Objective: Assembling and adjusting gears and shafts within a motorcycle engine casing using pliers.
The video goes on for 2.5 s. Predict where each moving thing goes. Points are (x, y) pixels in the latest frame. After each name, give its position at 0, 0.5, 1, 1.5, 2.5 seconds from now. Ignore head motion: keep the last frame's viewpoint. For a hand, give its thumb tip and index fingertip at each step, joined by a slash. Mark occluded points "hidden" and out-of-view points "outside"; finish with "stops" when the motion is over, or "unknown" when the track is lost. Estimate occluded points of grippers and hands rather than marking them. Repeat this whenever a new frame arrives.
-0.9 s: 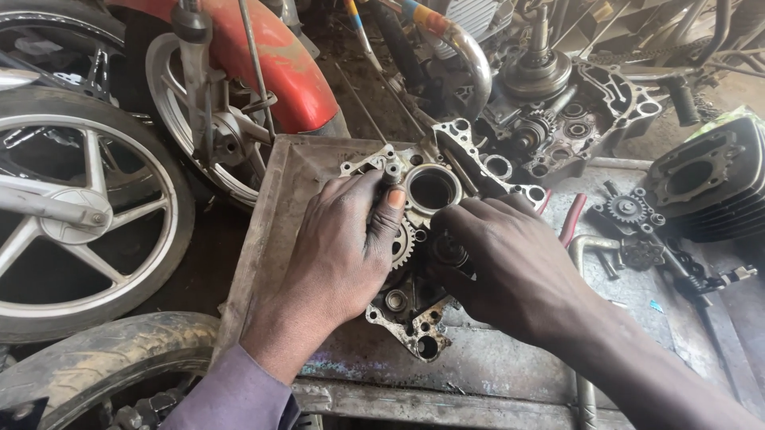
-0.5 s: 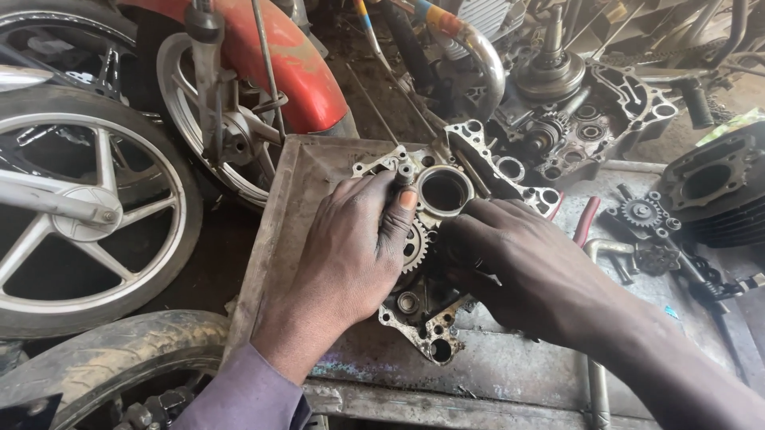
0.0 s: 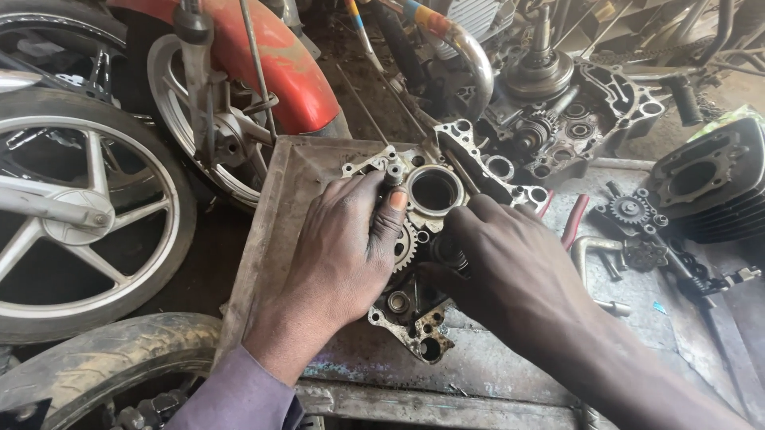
left hand: (402, 192)/(397, 186) (404, 194)/(397, 197) (402, 190)/(399, 198) (405, 193)/(398, 206) (403, 194)/(398, 205)
right hand: (422, 277)/(458, 245) (429, 274)/(454, 256) (425, 262)/(468, 254) (431, 268)/(464, 256) (431, 284)/(435, 240)

